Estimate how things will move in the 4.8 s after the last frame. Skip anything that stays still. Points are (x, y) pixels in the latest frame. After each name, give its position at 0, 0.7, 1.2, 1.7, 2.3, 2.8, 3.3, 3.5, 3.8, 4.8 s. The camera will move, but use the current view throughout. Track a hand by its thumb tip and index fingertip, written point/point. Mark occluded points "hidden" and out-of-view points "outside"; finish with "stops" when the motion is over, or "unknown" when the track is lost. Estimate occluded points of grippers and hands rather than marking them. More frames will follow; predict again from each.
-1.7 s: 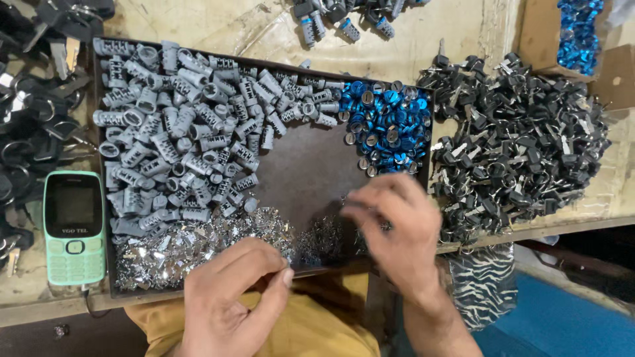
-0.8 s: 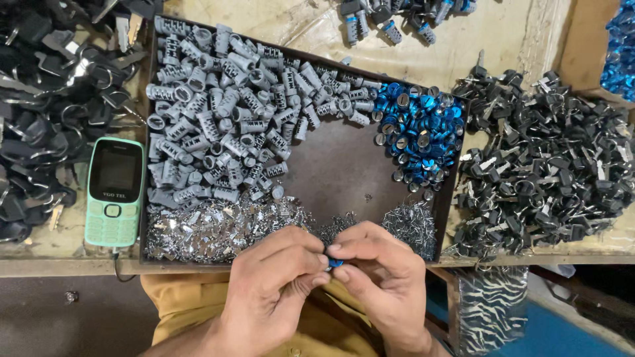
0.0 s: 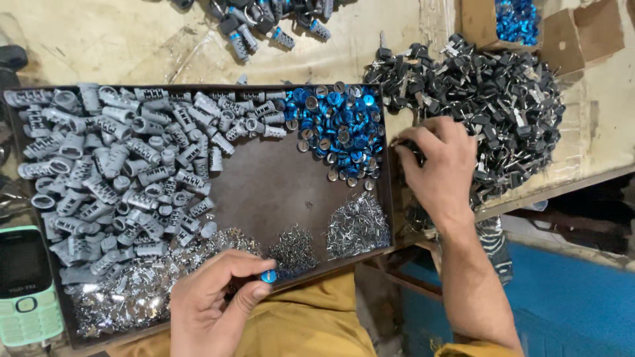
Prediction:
gray lock cylinder with blue cap: (268, 276) (269, 272) (275, 268) (268, 247) (262, 224) (241, 192) stops
pair of black-headed keys on a ring: (412, 149) (432, 124) (369, 266) (291, 278) (302, 218) (264, 164) stops
left hand: (268, 283)/(266, 268) (269, 277)/(267, 263) (268, 278)/(276, 261) (265, 295)/(271, 272) (245, 273)/(222, 241) (192, 281)/(182, 274) (204, 297)/(197, 289) (218, 294)/(209, 284) (224, 288)/(212, 279) (264, 323)/(261, 315)
right hand: (409, 145)/(412, 126) (412, 121)/(417, 109) (372, 242)/(366, 232) (288, 287)/(301, 272) (291, 227)/(297, 218) (249, 257)/(232, 228) (256, 252)/(232, 247) (254, 256)/(233, 248) (254, 261)/(243, 253) (271, 323)/(269, 313)

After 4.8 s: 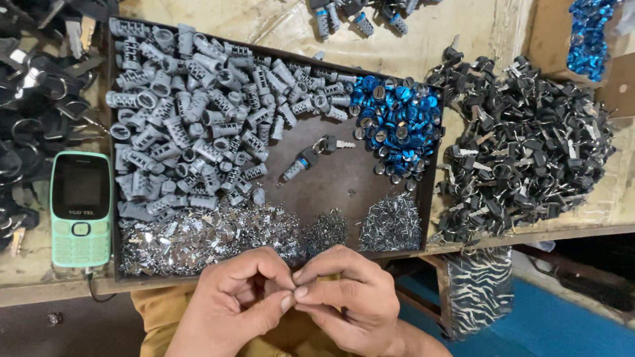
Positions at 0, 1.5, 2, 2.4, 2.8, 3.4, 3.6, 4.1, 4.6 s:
left hand: (290, 300)/(289, 292) (277, 270)/(274, 272) (282, 278)/(272, 280) (322, 269)/(316, 273) (323, 268)/(318, 274) (323, 270)/(317, 274) (311, 276)/(305, 277) (306, 275)/(300, 277) (333, 262)/(330, 269)
right hand: (300, 301)/(305, 291) (372, 191)/(376, 180) (376, 182)/(382, 178) (341, 271)/(340, 262) (343, 270)/(340, 265) (374, 243)/(376, 219) (397, 238)/(397, 224) (408, 229)/(412, 222) (351, 268)/(358, 263)

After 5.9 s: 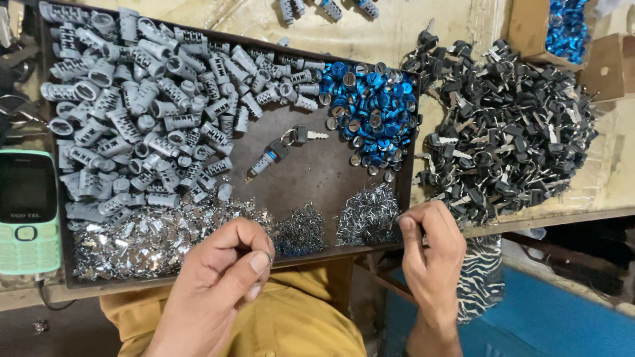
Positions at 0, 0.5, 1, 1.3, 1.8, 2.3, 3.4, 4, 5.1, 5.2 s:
left hand: (266, 258)/(263, 262) (306, 255)/(305, 261) (318, 255)/(317, 261) (331, 256)/(328, 261) (342, 257)/(336, 262) (376, 253)/(369, 258) (271, 255)/(265, 259) (280, 255)/(275, 260) (288, 272)/(285, 263) (289, 274)/(289, 266)
right hand: (408, 215)/(408, 218) (320, 257)/(328, 251) (332, 259)/(340, 253) (341, 259)/(350, 254) (349, 261)/(359, 256) (375, 258)/(385, 253) (271, 118)/(271, 112) (308, 248)/(306, 232) (293, 258)/(312, 251) (288, 257)/(312, 250)

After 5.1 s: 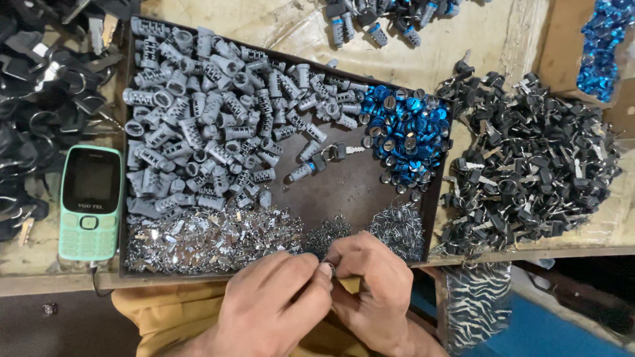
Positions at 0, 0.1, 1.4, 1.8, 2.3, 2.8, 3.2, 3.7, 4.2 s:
gray lock cylinder with blue cap: (302, 172) (302, 172) (302, 172) (302, 172) (353, 189) hidden hidden hidden hidden
pair of black-headed keys on a ring: (331, 153) (331, 153) (331, 153) (331, 153) (360, 207) (335, 280) (336, 265) (352, 251) (353, 284)
gray lock cylinder: (327, 268) (330, 262) (319, 262) (304, 249) (292, 242) (302, 259) (310, 272) (306, 277) (313, 274)
left hand: (319, 282)/(319, 272) (320, 283)/(322, 276) (318, 271)/(311, 253) (301, 254)/(303, 244) (291, 251)/(292, 235) (296, 301)/(319, 269) (311, 276)/(312, 256) (297, 258)/(310, 258) (305, 273)/(318, 271)
right hand: (321, 268)/(342, 263) (316, 267)/(342, 263) (331, 287)/(329, 257) (327, 251)/(339, 203) (360, 222)/(372, 204) (331, 279)/(345, 257) (330, 267)/(314, 233) (302, 294)/(315, 253) (311, 307)/(333, 260)

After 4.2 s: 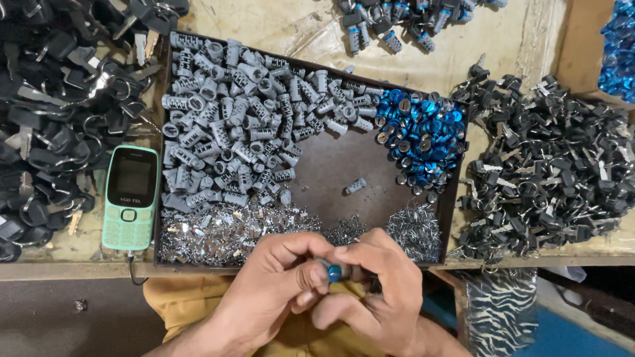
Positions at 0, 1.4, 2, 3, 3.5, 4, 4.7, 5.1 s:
pair of black-headed keys on a ring: (369, 280) (370, 242) hidden hidden hidden hidden hidden hidden
gray lock cylinder: (330, 271) (334, 244) hidden hidden hidden hidden hidden hidden
gray lock cylinder: (354, 186) (354, 186) (354, 186) (356, 189) (325, 151) stops
left hand: (323, 269)/(335, 269) (301, 278)/(283, 225) (292, 261)/(292, 252) (287, 263)/(285, 254) (292, 264)/(288, 254) (284, 248)/(285, 240) (321, 281)/(321, 276) (309, 269)/(310, 266)
right hand: (329, 301)/(350, 256) (352, 248)/(347, 219) (361, 155)/(353, 134) (366, 203)/(357, 181) (322, 200)/(314, 186) (320, 198)/(312, 185) (322, 283)/(339, 278) (366, 207)/(371, 192)

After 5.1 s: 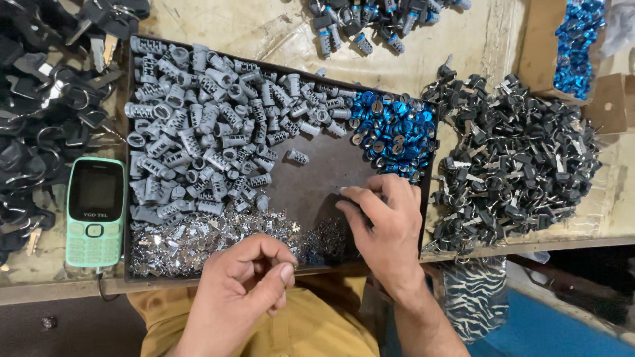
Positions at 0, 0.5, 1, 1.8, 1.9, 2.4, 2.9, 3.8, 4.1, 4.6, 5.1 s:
gray lock cylinder: (298, 157) (298, 157) (298, 157) (298, 157) (298, 157) (298, 157) (298, 157) (298, 157) (297, 144) (317, 253) (317, 265)
left hand: (288, 271)/(289, 268) (295, 271)/(287, 272) (317, 266)/(314, 269) (302, 251)/(299, 259) (298, 251)/(294, 259) (301, 260)/(298, 266) (316, 256)/(318, 264) (313, 254)/(309, 260) (294, 249)/(291, 256) (299, 254)/(295, 265) (308, 267)/(296, 270)
right hand: (343, 206)/(347, 192) (346, 202)/(351, 195) (334, 268)/(335, 262) (391, 243)/(390, 222) (393, 241)/(393, 233) (426, 228)/(421, 239) (328, 261)/(339, 257) (328, 237)/(342, 224) (301, 151)/(302, 132) (323, 253)/(318, 238) (321, 264)/(326, 250)

